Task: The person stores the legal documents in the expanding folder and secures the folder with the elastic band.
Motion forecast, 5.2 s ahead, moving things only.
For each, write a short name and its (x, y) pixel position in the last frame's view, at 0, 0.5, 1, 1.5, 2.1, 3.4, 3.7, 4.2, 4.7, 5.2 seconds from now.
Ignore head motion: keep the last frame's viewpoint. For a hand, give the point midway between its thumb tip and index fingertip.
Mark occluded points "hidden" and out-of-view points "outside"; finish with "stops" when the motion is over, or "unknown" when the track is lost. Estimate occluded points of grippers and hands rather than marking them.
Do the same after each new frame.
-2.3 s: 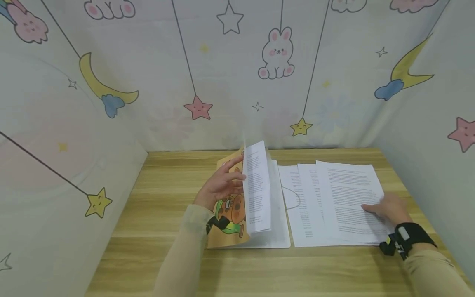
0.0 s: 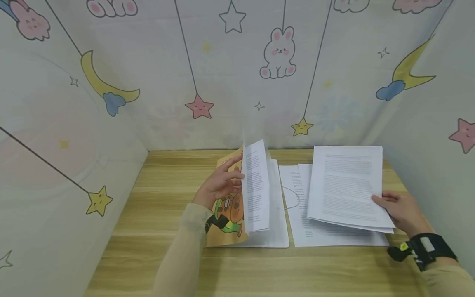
printed white document sheets: (349, 187) (338, 178) (327, 175) (317, 176) (310, 180) (302, 184) (301, 184) (297, 186) (298, 186) (293, 184)
right hand: (369, 194) (357, 185) (345, 181) (336, 180) (330, 183) (321, 183) (320, 182) (318, 181) (320, 182) (317, 181)

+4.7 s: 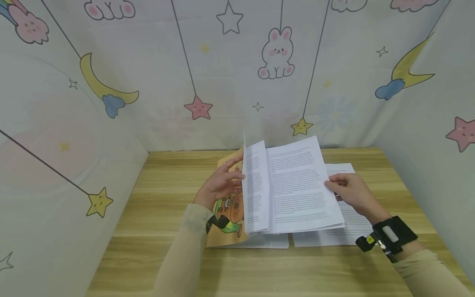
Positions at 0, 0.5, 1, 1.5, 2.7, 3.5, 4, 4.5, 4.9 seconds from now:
printed white document sheets: (297, 186) (292, 184) (291, 182) (286, 184) (280, 185) (276, 187) stops
right hand: (319, 182) (316, 180) (314, 180) (309, 180) (302, 182) (296, 183) (292, 184) (289, 184) (285, 186)

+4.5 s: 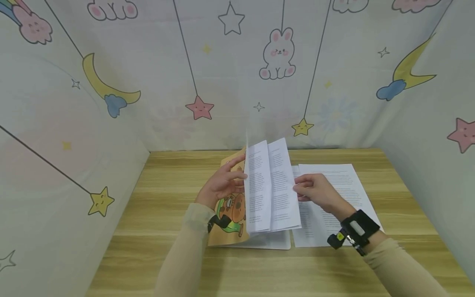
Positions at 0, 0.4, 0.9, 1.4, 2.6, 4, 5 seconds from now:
right hand: (289, 184) (285, 185) (282, 186) (279, 186) (273, 189) (270, 187) (268, 188)

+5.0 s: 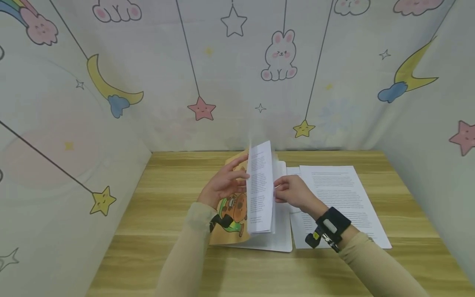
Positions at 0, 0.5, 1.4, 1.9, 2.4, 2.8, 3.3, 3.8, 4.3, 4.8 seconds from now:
right hand: (269, 189) (270, 188) (277, 187) (303, 187) (331, 189) (349, 194) (352, 204) stops

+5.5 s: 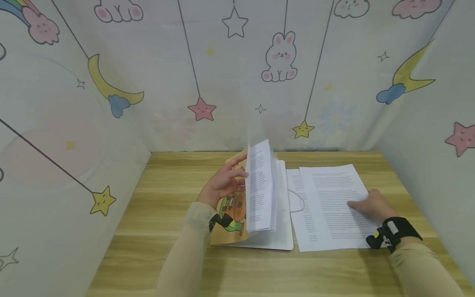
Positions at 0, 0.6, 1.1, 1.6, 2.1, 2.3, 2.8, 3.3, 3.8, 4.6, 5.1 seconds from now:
printed white document sheets: (344, 205) (346, 207) (346, 207) (346, 201) (346, 195) (347, 195) (338, 191) (328, 187) (320, 186) (310, 190) (305, 192)
right hand: (353, 200) (361, 201) (362, 202) (366, 199) (367, 195) (367, 194) (356, 189) (346, 184) (337, 183) (327, 184) (323, 183)

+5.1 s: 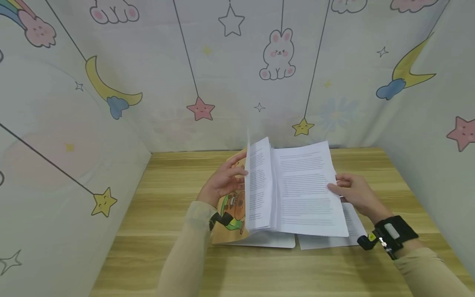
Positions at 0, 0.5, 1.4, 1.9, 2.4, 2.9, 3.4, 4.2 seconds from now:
printed white document sheets: (305, 190) (301, 194) (301, 193) (297, 190) (291, 190) (287, 189) (284, 189) (282, 187)
right hand: (323, 181) (321, 182) (321, 182) (317, 180) (310, 179) (304, 177) (298, 176) (290, 174)

